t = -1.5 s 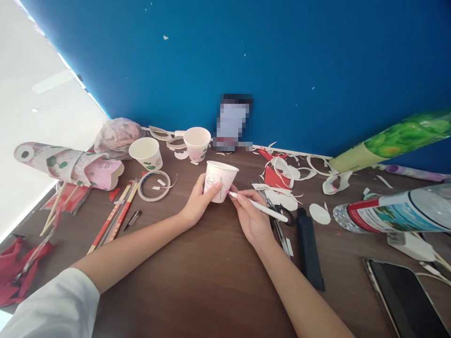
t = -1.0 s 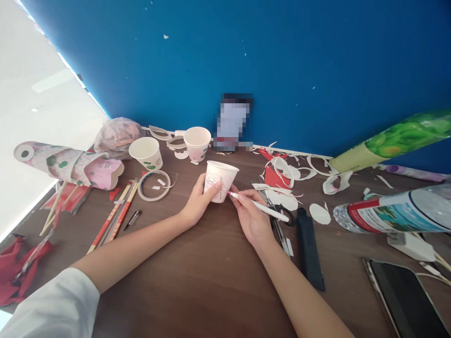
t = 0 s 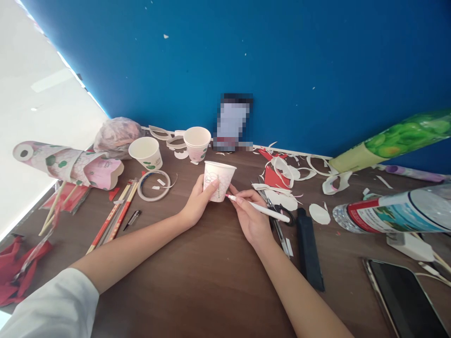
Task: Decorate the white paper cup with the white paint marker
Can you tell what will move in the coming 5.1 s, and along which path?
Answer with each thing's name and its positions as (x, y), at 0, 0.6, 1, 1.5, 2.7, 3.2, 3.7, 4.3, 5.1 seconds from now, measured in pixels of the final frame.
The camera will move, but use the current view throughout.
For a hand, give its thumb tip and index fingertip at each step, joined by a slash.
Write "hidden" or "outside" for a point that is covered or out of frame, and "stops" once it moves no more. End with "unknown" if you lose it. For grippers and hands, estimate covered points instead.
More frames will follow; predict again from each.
white paint marker: (259, 207) (258, 208) (259, 208) (260, 207) (261, 207) (263, 209) (269, 207) (269, 214) (268, 211)
left hand: (217, 180)/(216, 178) (217, 179)/(216, 176) (217, 179)/(217, 177) (217, 180)/(217, 178) (217, 178)/(219, 178) (218, 178)/(219, 176) (219, 178)/(223, 177) (224, 179)/(234, 181) (222, 179)/(232, 181)
right hand: (236, 196)/(241, 199) (234, 196)/(239, 200) (234, 196)/(240, 201) (238, 195)/(243, 199) (238, 195)/(242, 198) (240, 195)/(244, 198) (249, 191)/(244, 195) (242, 197)/(244, 198) (243, 197)/(245, 197)

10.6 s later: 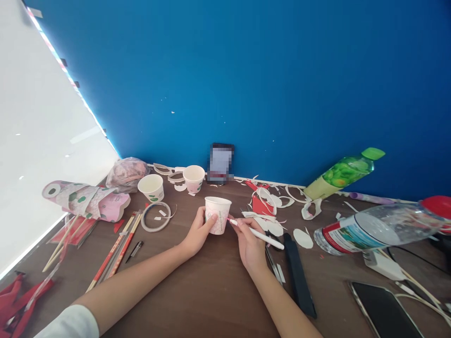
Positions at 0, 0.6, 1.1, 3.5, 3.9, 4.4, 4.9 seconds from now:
white paint marker: (257, 234) (260, 232) (249, 229) (272, 271) (259, 261) stops
left hand: (217, 212)/(214, 213) (217, 213)/(216, 213) (211, 207)/(213, 208) (216, 214)/(214, 213) (221, 219)/(221, 216) (226, 225)/(223, 217) (226, 225)/(223, 217)
right hand: (238, 219)/(239, 226) (244, 213)/(242, 218) (236, 208)/(233, 215) (262, 241)/(248, 228) (235, 239)/(237, 236) stops

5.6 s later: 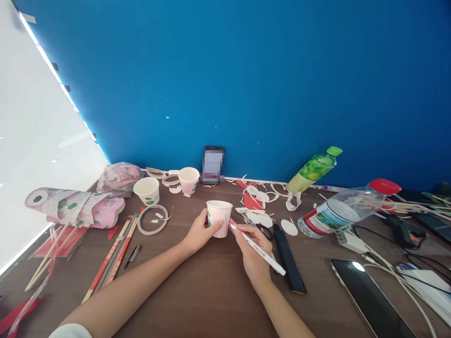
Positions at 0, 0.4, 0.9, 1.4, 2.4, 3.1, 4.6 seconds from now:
white paper cup with green print: (218, 219) (219, 219) (220, 219) (221, 219) (220, 219) (220, 219) (215, 190)
white paint marker: (258, 249) (256, 255) (254, 254) (255, 254) (253, 256) (252, 257) (259, 247)
left hand: (222, 220)/(219, 214) (227, 229)/(219, 216) (229, 232)/(218, 217) (229, 232)/(219, 217) (228, 232)/(215, 218) (225, 233)/(215, 219) (220, 204)/(212, 181)
right hand: (235, 229)/(236, 230) (233, 233)/(234, 233) (231, 233)/(232, 233) (232, 233)/(233, 233) (232, 237)/(233, 237) (231, 239)/(232, 239) (243, 225)/(241, 229)

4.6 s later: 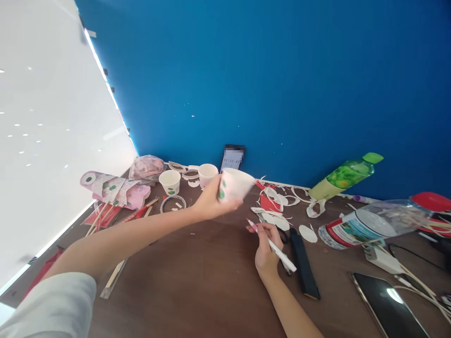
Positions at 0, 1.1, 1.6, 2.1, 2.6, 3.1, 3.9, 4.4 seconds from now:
white paper cup with green print: (234, 187) (236, 221) stops
white paint marker: (273, 247) (272, 259) (270, 258) (272, 258) (272, 258) (272, 255) (275, 255) (263, 257)
left hand: (238, 200)/(231, 179) (248, 240)/(226, 199) (248, 238)/(227, 201) (248, 238)/(227, 201) (248, 239)/(227, 201) (247, 238)/(228, 201) (247, 237)/(225, 200) (243, 235)/(225, 202)
right hand: (258, 224)/(256, 228) (251, 234)/(253, 236) (249, 235)/(250, 240) (249, 234)/(249, 238) (249, 234)/(250, 239) (250, 232)/(251, 236) (251, 232)/(252, 235) (242, 235)/(242, 235)

